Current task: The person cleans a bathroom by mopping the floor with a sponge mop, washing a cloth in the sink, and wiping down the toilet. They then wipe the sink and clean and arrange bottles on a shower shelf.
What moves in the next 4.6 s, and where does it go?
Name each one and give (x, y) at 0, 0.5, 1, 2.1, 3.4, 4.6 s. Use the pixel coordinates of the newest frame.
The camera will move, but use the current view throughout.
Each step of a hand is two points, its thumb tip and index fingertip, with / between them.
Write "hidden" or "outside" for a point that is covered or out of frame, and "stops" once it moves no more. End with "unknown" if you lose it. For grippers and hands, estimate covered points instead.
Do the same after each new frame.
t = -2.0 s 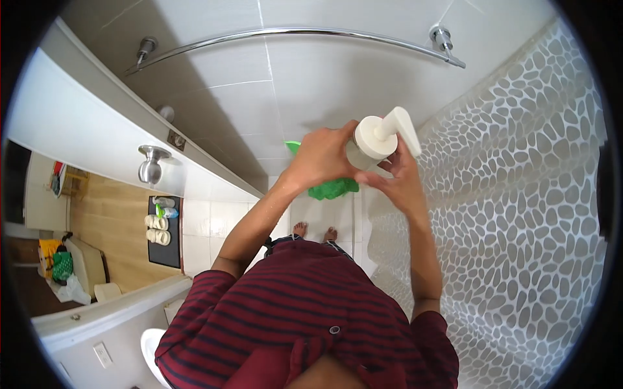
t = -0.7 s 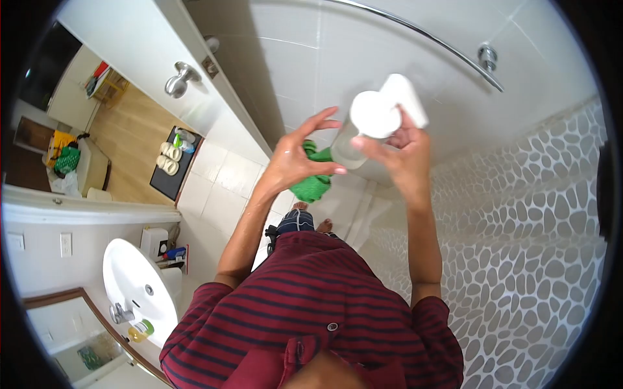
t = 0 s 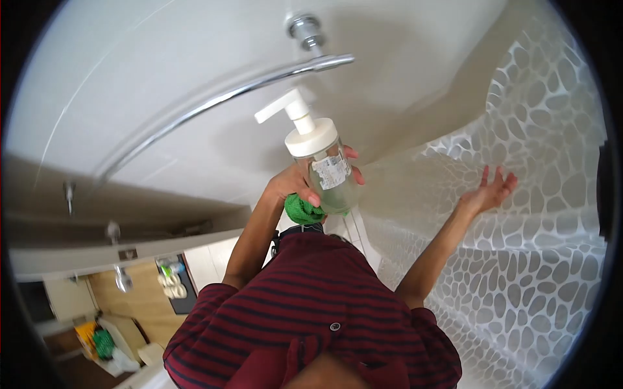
clear soap dispenser bottle: (329, 175) (372, 113) (366, 145) (478, 120) (556, 240) (560, 198)
white pump top: (302, 122) (364, 68) (346, 88) (477, 93) (563, 265) (563, 199)
green cloth: (304, 209) (351, 108) (351, 156) (473, 108) (559, 219) (572, 216)
pebble-pattern shower curtain: (521, 209) (497, 271) hidden hidden hidden hidden
black bottle with gold pump: hidden (553, 186) (553, 186) (553, 186) (553, 186) (556, 171)
black bottle with gold pump: hidden (555, 192) (555, 192) (570, 204) (587, 189) (587, 189)
left hand: (317, 208)/(352, 152) (351, 130)/(398, 112) (346, 162)/(384, 131) (472, 138)/(479, 115) (549, 228)/(553, 228) (566, 175)/(567, 163)
right hand: (502, 171)/(513, 173) (530, 292)/(531, 300) (550, 315)/(567, 310) (567, 207)/(576, 211) (560, 237)/(565, 247) (552, 167)/(564, 181)

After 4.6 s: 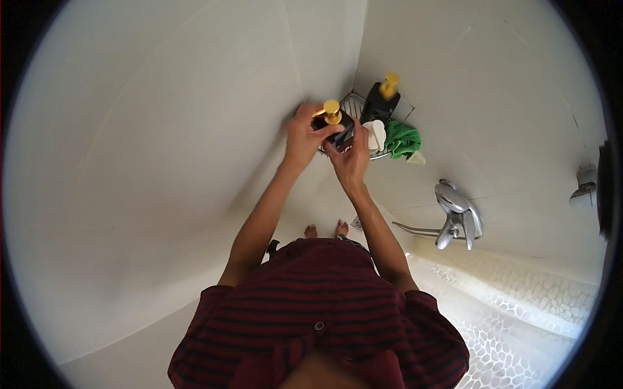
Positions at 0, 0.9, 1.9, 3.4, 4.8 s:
clear soap dispenser bottle: (370, 144) (373, 145) (372, 143) (378, 159) (375, 134)
white pump top: (375, 134) (377, 134) (374, 134) (394, 117) (335, 68)
left hand: (342, 130)/(328, 112) (345, 113)/(335, 92) (343, 102)/(337, 80) (353, 137)/(316, 88) (328, 80)/(328, 60)
right hand: (325, 143)/(353, 119) (328, 140)/(351, 112) (339, 156)/(360, 130) (358, 160)/(380, 122) (362, 148)/(377, 115)

